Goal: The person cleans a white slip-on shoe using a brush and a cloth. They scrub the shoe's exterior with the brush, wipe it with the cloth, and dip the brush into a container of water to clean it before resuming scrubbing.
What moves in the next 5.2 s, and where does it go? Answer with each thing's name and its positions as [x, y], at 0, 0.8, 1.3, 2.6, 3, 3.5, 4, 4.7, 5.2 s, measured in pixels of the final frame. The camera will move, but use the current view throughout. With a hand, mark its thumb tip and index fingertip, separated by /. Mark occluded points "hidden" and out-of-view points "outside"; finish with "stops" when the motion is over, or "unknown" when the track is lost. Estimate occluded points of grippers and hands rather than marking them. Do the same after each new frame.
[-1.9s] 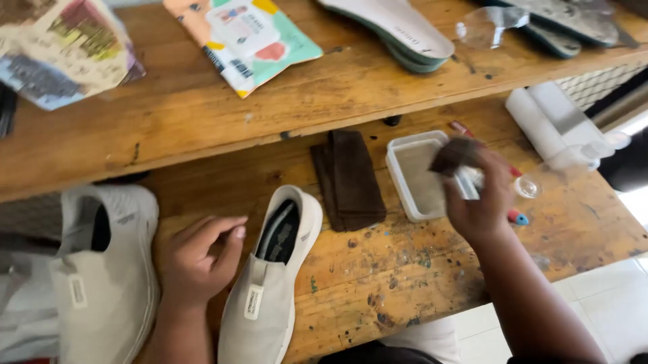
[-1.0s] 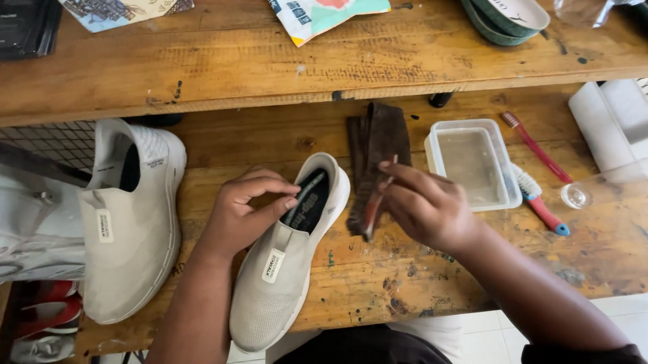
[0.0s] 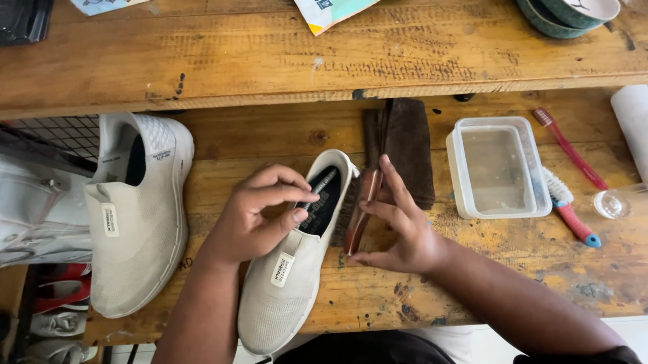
brown wooden shoe brush: [358, 210] [362, 201] [336, 236] [370, 187] [369, 193] [324, 258] [363, 195] [368, 192] [335, 239]
left hand: [309, 215]/[316, 204] [316, 228]/[333, 217] [311, 227]/[329, 219] [307, 223]/[332, 216] [307, 222]/[334, 212] [306, 216]/[332, 216] [305, 220]/[333, 213] [306, 212]/[330, 214] [306, 209]/[330, 212]
right hand: [346, 253]/[362, 201] [348, 247]/[369, 198] [334, 277]/[334, 247] [351, 229]/[373, 189] [347, 232]/[364, 194] [328, 284]/[325, 274] [343, 239]/[354, 216] [346, 246]/[353, 205] [351, 250]/[352, 217]

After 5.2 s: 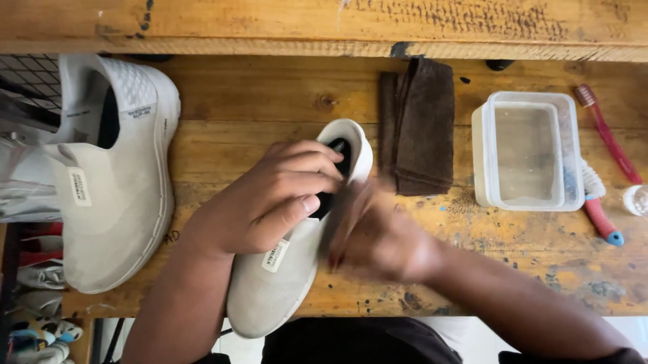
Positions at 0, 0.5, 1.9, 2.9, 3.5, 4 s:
brown wooden shoe brush: [342, 224] [346, 218] [346, 219] [335, 231] [384, 164] [349, 208]
right hand: [359, 237]/[363, 200] [345, 247]/[349, 228] [345, 246]/[351, 215] [350, 230]/[345, 217] [359, 210]/[364, 176] [342, 242]/[342, 206]

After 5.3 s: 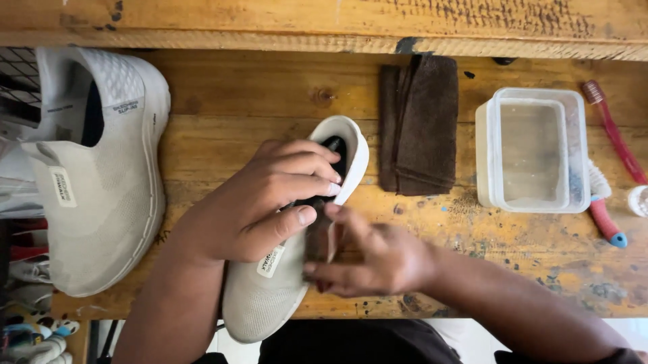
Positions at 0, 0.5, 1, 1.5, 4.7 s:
brown wooden shoe brush: [323, 246] [371, 183] [351, 207] [328, 246] [314, 275]
left hand: [314, 214]/[334, 202] [311, 214]/[338, 202] [311, 213]/[329, 205] [314, 206]/[327, 202] [309, 195]/[336, 185]
right hand: [330, 270]/[319, 255] [344, 239]/[343, 208] [337, 249]/[341, 219] [326, 273]/[320, 259] [324, 301]/[324, 281]

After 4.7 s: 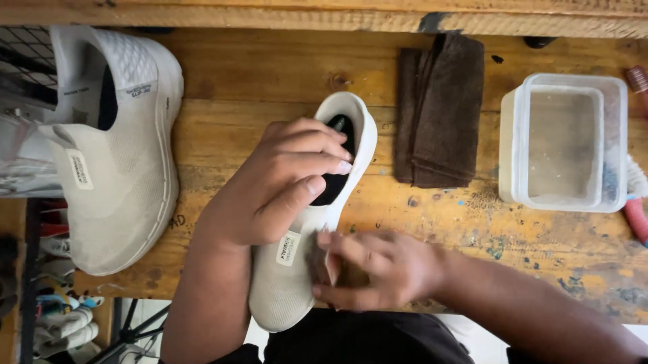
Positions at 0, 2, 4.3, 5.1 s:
brown wooden shoe brush: [325, 264] [384, 154] [335, 247] [368, 183]
right hand: [334, 290]/[335, 270] [350, 220]/[371, 159] [342, 282]/[329, 266] [344, 219]/[354, 183]

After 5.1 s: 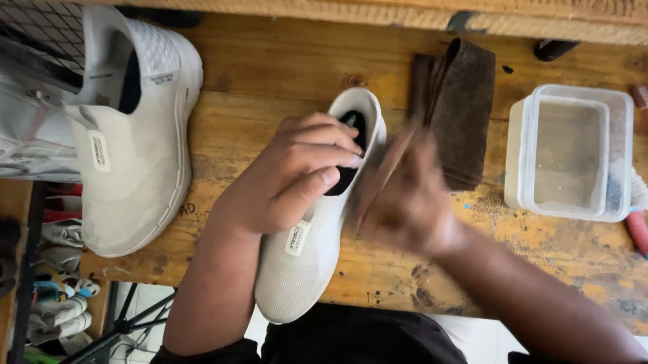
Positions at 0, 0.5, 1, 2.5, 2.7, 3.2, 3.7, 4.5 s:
brown wooden shoe brush: [381, 178] [351, 221] [336, 257] [389, 158] [333, 254] [351, 215] [372, 185] [336, 251]
left hand: [337, 171]/[362, 166] [334, 173]/[359, 169] [332, 172]/[358, 168] [328, 165]/[356, 163] [325, 169]/[351, 168] [324, 169]/[353, 168] [324, 160]/[354, 166] [325, 164]/[353, 168]
right hand: [355, 213]/[367, 178] [337, 234]/[344, 207] [337, 233]/[354, 234] [356, 205]/[374, 165] [340, 223]/[348, 220] [336, 216]/[344, 197] [347, 221]/[355, 184] [348, 204]/[348, 195]

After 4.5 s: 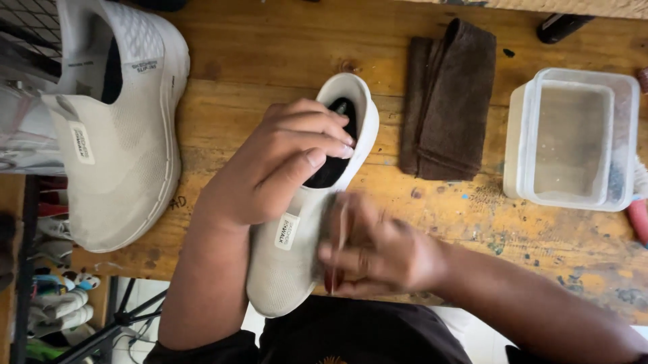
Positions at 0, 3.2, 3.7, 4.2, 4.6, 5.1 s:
brown wooden shoe brush: [335, 243] [317, 262] [362, 179] [335, 227] [317, 263] [353, 194]
right hand: [347, 194]/[347, 186] [331, 268]/[329, 267] [342, 207]/[349, 179] [322, 266]/[327, 237] [330, 244]/[328, 249] [347, 234]/[350, 222]

